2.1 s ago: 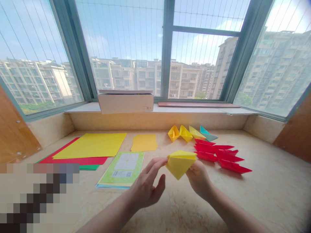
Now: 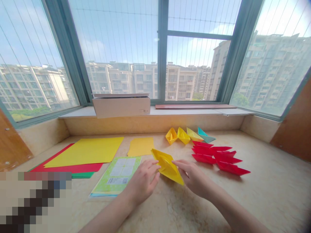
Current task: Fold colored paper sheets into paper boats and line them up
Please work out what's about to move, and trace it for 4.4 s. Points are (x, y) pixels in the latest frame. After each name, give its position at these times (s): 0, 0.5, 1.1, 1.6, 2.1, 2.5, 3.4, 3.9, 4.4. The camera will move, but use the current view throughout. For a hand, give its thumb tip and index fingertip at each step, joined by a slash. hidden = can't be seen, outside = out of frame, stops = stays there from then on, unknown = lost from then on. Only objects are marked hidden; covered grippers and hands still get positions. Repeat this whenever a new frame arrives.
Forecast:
yellow paper boat: (168, 167) (167, 169) (170, 166) (169, 169) (163, 168) (168, 172) (160, 175) (160, 174) (164, 157)
left hand: (158, 174)/(163, 169) (159, 170)/(163, 167) (162, 186)/(172, 180) (157, 173)/(161, 164) (164, 169)/(163, 160) (167, 174)/(165, 163) (160, 167)/(162, 162) (161, 167)/(163, 162) (161, 165)/(164, 158)
right hand: (180, 171)/(168, 166) (178, 173)/(170, 174) (179, 170)/(174, 168) (178, 170)/(177, 172) (171, 173)/(169, 172) (175, 168)/(172, 170) (172, 182)/(164, 176) (173, 179)/(166, 178) (178, 168)/(172, 158)

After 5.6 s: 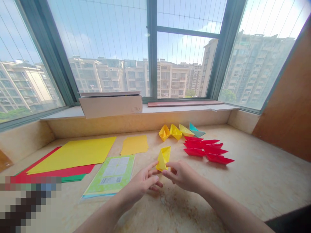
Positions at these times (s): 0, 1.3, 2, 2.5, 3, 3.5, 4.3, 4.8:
yellow paper boat: (164, 159) (210, 129) (205, 127) (207, 129) (207, 128) (203, 128) (205, 128) (203, 126)
left hand: (161, 177)/(161, 163) (149, 169)/(153, 168) (150, 173)/(156, 171) stops
right hand: (165, 171)/(167, 178) (214, 135)/(215, 134) (209, 133)/(210, 132) (209, 134)/(209, 132) (210, 134)/(210, 132) (210, 135)/(210, 133) (208, 134)/(208, 131) (204, 130)/(204, 130)

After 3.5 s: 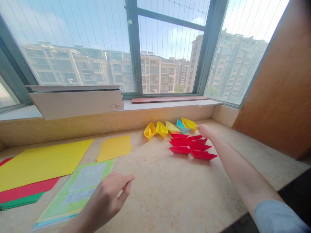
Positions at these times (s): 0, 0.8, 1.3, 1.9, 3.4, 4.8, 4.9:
small golden-yellow paper sheet: (115, 147) (115, 147) (115, 147) (115, 147) (115, 147) (120, 147) (122, 143)
left hand: (129, 183)/(136, 181) (129, 183)/(136, 182) (128, 182)/(135, 180) (128, 183)/(134, 182) (119, 162)/(121, 160) (120, 161)/(121, 156) (119, 159)/(120, 152)
right hand: (195, 131)/(196, 129) (194, 130)/(194, 127) (190, 127)/(189, 126) (185, 131)/(187, 129) (140, 174)/(135, 175) (136, 184)/(130, 186) (137, 181)/(131, 183)

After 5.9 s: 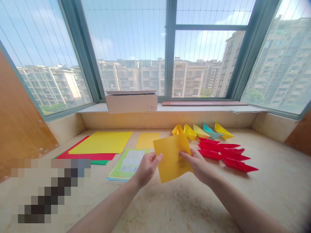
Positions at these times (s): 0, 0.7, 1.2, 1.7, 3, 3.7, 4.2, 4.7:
small golden-yellow paper sheet: (173, 157) (171, 156) (168, 154) (169, 155) (176, 168) stops
left hand: (163, 153)/(167, 158) (159, 151)/(152, 160) (156, 149)/(148, 159) (155, 149)/(148, 159) (169, 161)/(168, 168) stops
right hand: (181, 152)/(177, 149) (179, 153)/(174, 150) (184, 146)/(179, 148) (185, 146)/(176, 146) (175, 157)/(173, 153) (180, 151)/(174, 153) stops

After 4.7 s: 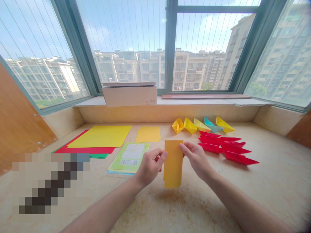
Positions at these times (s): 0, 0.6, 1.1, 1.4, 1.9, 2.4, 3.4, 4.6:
small golden-yellow paper sheet: (173, 164) (177, 169) (181, 179) (186, 192) (171, 164) (171, 166) (162, 149) (174, 161)
left hand: (167, 153)/(167, 161) (168, 155)/(166, 164) (167, 153)/(167, 157) (172, 161)/(170, 167) (160, 145)/(159, 151) (165, 155)/(160, 160) (160, 144)/(161, 157) (175, 167)/(172, 181)
right hand: (180, 145)/(176, 148) (179, 146)/(177, 151) (173, 154)/(173, 160) (171, 165)/(176, 174) (176, 157)/(178, 162) (175, 158)/(176, 163) (173, 154)/(174, 162) (183, 141)/(180, 151)

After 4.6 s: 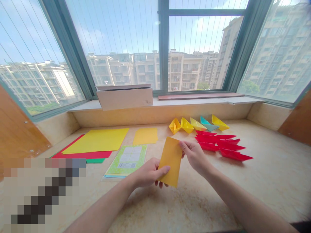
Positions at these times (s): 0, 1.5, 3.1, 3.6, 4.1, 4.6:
small golden-yellow paper sheet: (171, 161) (163, 140) (162, 160) (170, 153) (174, 165) (171, 165)
left hand: (172, 168)/(170, 182) (163, 151)/(164, 166) (164, 153)/(162, 161) (164, 154)/(165, 152) (159, 149)/(168, 158) (166, 155)/(170, 153)
right hand: (179, 141)/(177, 151) (169, 153)/(168, 164) (167, 160)/(159, 150) (179, 147)/(174, 143) (176, 158)/(168, 154) (178, 153)/(168, 146)

